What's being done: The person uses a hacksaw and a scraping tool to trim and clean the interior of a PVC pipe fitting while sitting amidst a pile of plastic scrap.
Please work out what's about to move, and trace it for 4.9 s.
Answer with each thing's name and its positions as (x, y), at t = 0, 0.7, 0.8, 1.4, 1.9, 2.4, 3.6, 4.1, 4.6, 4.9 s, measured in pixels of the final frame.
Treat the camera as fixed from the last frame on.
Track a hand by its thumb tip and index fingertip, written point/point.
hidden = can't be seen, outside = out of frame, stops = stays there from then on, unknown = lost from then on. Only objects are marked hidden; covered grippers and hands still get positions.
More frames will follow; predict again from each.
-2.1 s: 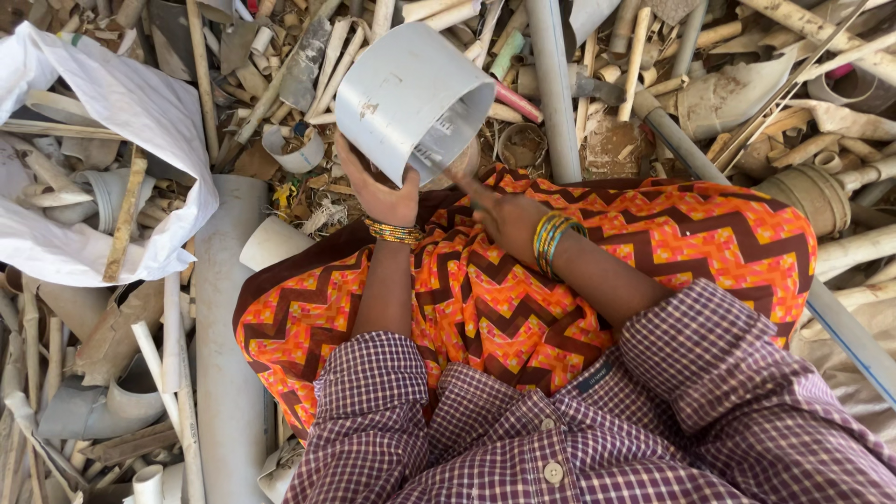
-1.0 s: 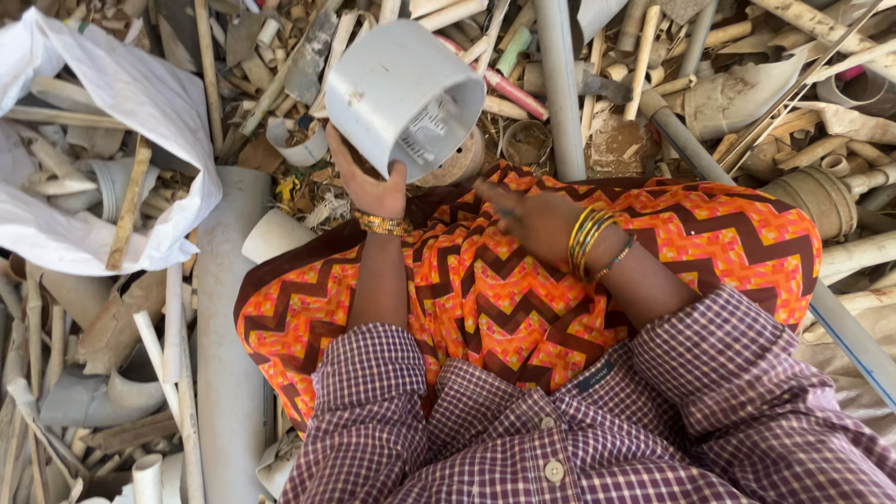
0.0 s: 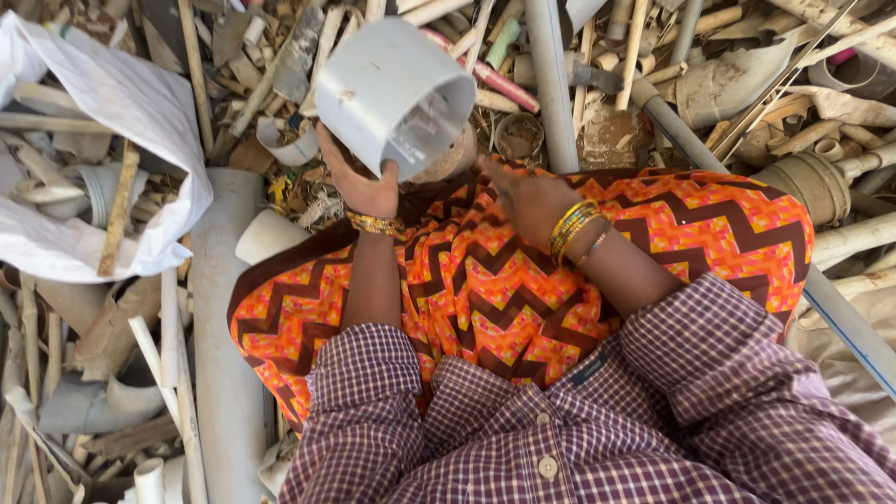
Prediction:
wide gray PVC pipe coupling: (395, 98) (400, 106) (394, 101) (397, 107) (397, 100) (407, 112) (408, 112) (447, 118) (445, 117) (439, 117)
scraping knife with dark teal handle: (476, 165) (456, 200) (470, 169) (448, 193) (473, 186) (480, 167) (494, 211) (498, 225) (503, 235) (495, 238)
left hand: (389, 161)/(318, 122) (390, 160)/(318, 123) (389, 160)/(318, 123) (394, 160)/(321, 123) (390, 161)/(320, 122) (397, 165)/(328, 123) (389, 162)/(338, 121) (413, 158)/(370, 111) (404, 143)/(369, 108) (396, 141)/(365, 107)
right hand: (490, 215)/(476, 167) (500, 215)/(479, 173) (489, 221)/(463, 177) (487, 218)/(468, 175) (500, 221)/(481, 184) (496, 209)/(479, 164) (522, 243)/(503, 201) (552, 271)/(524, 221) (554, 284)/(521, 231) (545, 288)/(521, 239)

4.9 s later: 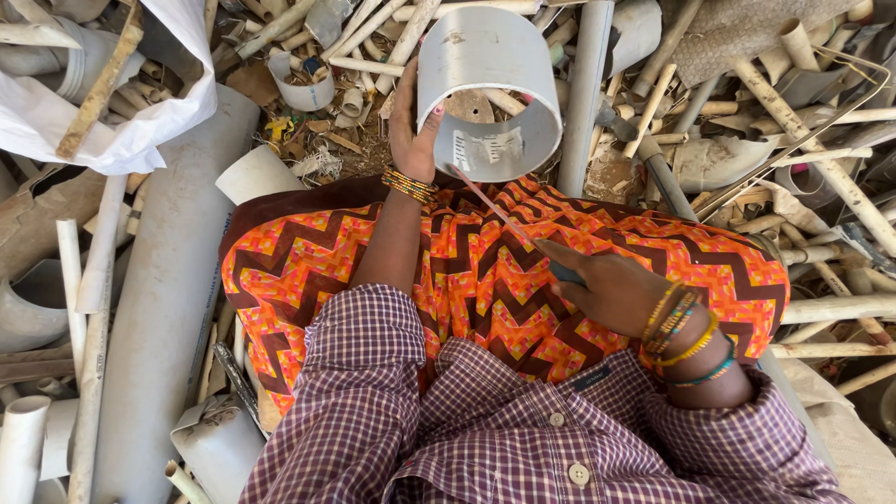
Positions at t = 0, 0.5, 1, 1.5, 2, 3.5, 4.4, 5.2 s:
wide gray PVC pipe coupling: (489, 94) (503, 87) (499, 80) (488, 85) (464, 81) (467, 84) (492, 96) (409, 80)
scraping knife with dark teal handle: (518, 230) (518, 203) (544, 190) (542, 191) (544, 175) (532, 173) (526, 170) (514, 201)
left hand: (440, 103)/(411, 57) (464, 105)/(423, 57) (461, 105)/(419, 57) (457, 108)/(408, 57) (462, 104)/(394, 56) (457, 111)/(390, 64) (474, 116)/(415, 59) (442, 89)/(364, 45)
right hand: (558, 290)/(542, 238) (543, 254)/(537, 206) (551, 252)/(548, 202) (550, 241)/(548, 194) (551, 226)/(552, 187) (542, 216)/(544, 179) (548, 219)/(549, 183) (519, 215)/(514, 185)

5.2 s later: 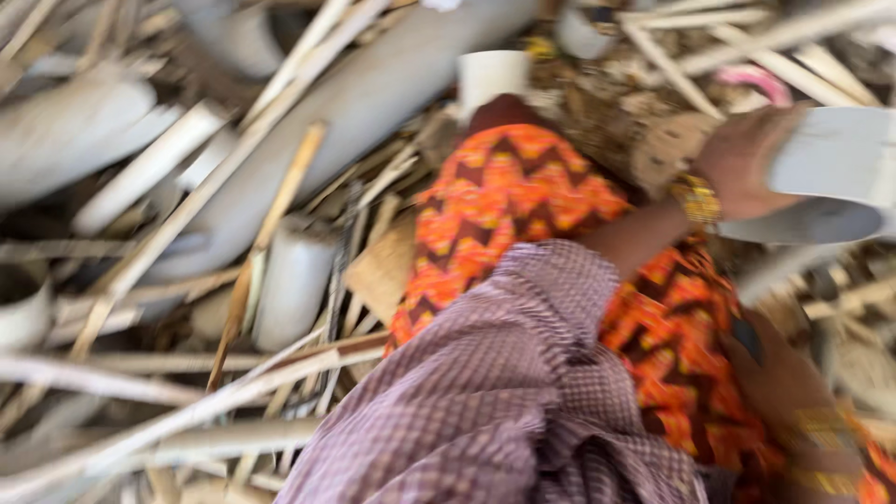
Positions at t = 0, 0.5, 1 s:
wide gray PVC pipe coupling: (829, 171) (558, 5) (146, 201)
left hand: (802, 193)/(800, 100) (559, 17)/(528, 18) (258, 230)/(195, 184)

